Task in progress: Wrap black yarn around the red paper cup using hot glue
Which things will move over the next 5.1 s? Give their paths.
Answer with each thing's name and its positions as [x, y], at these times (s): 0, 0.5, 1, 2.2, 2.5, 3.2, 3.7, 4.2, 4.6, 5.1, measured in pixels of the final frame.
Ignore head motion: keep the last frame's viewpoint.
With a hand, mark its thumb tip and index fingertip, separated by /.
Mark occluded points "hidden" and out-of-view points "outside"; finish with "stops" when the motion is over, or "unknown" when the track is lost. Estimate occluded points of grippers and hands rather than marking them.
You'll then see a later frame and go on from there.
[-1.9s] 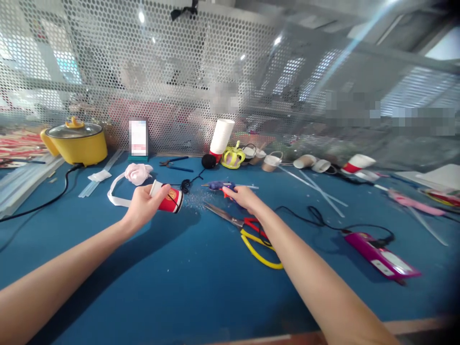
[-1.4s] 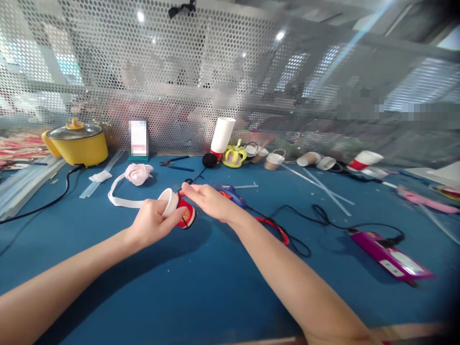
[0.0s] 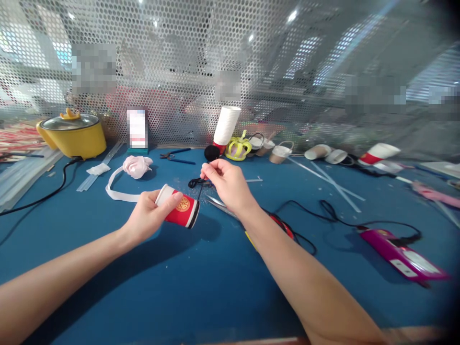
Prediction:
red paper cup: [180, 208] [178, 208] [177, 205] [176, 205] [174, 200] [177, 196] [175, 205] [172, 205] [175, 206] [181, 216]
black yarn strand: [200, 186] [198, 187] [198, 186] [191, 187] [189, 186] [197, 187] [198, 186] [198, 188] [199, 185] [194, 187]
left hand: [183, 194]/[175, 210] [181, 197]/[177, 209] [179, 198]/[178, 208] [179, 201]/[175, 210] [172, 189]/[173, 201] [181, 200]/[181, 202] [182, 195]/[182, 200] [180, 191]/[178, 198] [182, 195]/[180, 202] [188, 207]/[185, 216]
right hand: [202, 164]/[203, 174] [197, 171]/[200, 180] [195, 173]/[198, 184] [188, 183]/[192, 193] [186, 186]/[189, 195] [193, 190]/[196, 196] [205, 192]/[201, 202] [205, 194]/[207, 210] [203, 193]/[200, 208] [198, 198]/[176, 201]

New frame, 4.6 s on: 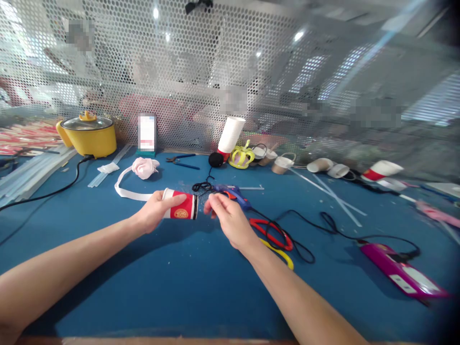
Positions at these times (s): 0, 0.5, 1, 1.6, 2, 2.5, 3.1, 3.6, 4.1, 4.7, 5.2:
red paper cup: [180, 205] [185, 215] [185, 215] [186, 217] [155, 168] [177, 203] [181, 212] stops
blue hot glue gun: [234, 193] [234, 193] [234, 193] [234, 193] [234, 193] [229, 191] [228, 191] [225, 198] [223, 206] stops
black yarn strand: [203, 188] [199, 188] [201, 190] [199, 193] [181, 175] stops
left hand: [188, 195]/[186, 202] [193, 207]/[189, 215] [195, 209]/[188, 218] [195, 209]/[189, 220] [159, 156]/[153, 164] [184, 195]/[178, 206] [186, 202]/[175, 214] stops
right hand: [208, 195]/[204, 209] [204, 198]/[182, 201] [213, 192]/[193, 203] [215, 188]/[197, 199] [234, 184]/[232, 185] [234, 201]/[235, 199] [228, 209]/[228, 203] [219, 214]/[221, 219] [218, 222]/[228, 234] stops

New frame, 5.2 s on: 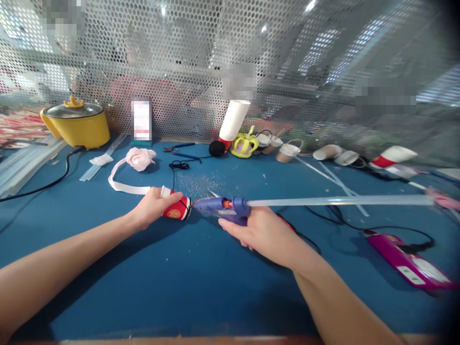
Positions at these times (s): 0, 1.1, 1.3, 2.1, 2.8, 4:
right hand: [221, 219]/[231, 232] [219, 214]/[226, 224] [218, 213]/[224, 223] [220, 216]/[228, 228] [220, 217]/[229, 228] [222, 220]/[230, 232]

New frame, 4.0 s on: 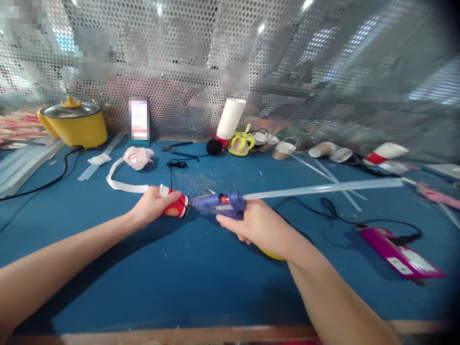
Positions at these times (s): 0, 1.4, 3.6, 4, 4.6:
blue hot glue gun: [224, 203] [221, 197] [236, 168] [221, 176] [245, 185]
black yarn strand: [176, 164] [176, 164] [176, 164] [176, 164] [188, 179]
right hand: [218, 216]/[226, 227] [216, 210]/[221, 219] [230, 169]/[233, 180] [216, 169]/[220, 179] [182, 172]/[181, 175]

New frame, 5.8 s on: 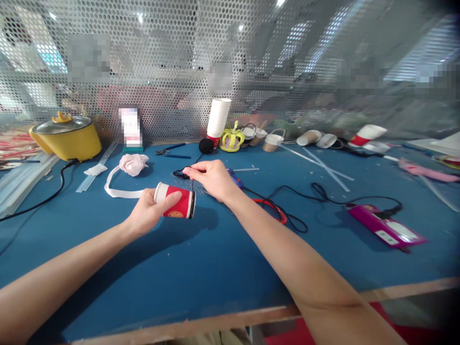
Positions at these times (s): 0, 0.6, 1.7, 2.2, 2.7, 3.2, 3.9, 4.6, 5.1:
red paper cup: [176, 201] [175, 200] [164, 188] [168, 194] [173, 193] [174, 200] [181, 205] [182, 217] [182, 219]
black yarn strand: [188, 175] [185, 175] [186, 174] [180, 177] [181, 175] [180, 175] [180, 178] [180, 179] [170, 180]
left hand: [183, 194]/[175, 206] [180, 194]/[176, 207] [163, 171]/[163, 177] [166, 176]/[167, 184] [176, 186]/[179, 198] [177, 182]/[177, 195] [189, 207]/[179, 220] [192, 207]/[179, 221] [189, 203]/[183, 218]
right hand: [183, 168]/[188, 180] [180, 173]/[186, 184] [188, 163]/[190, 177] [179, 186]/[186, 192] [187, 179]/[192, 192] [193, 193]/[195, 204] [197, 184]/[180, 191] [191, 164]/[183, 180] [170, 146]/[159, 170]

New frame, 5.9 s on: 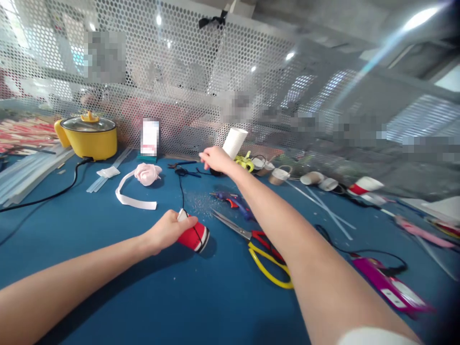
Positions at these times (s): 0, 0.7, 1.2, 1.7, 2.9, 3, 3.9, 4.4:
blue hot glue gun: [234, 201] [239, 204] [268, 217] [249, 232] [242, 241] [241, 244] [243, 237] [242, 234]
left hand: [204, 221]/[190, 237] [200, 216]/[182, 227] [191, 217]/[175, 234] [197, 216]/[180, 225] [195, 216]/[179, 225] stops
right hand: [194, 156]/[197, 165] [239, 210]/[238, 206] [243, 223]/[238, 221] [234, 243]/[239, 250] [235, 253]/[238, 262] [235, 253]/[235, 257] [234, 247]/[242, 260] [233, 245]/[238, 256]

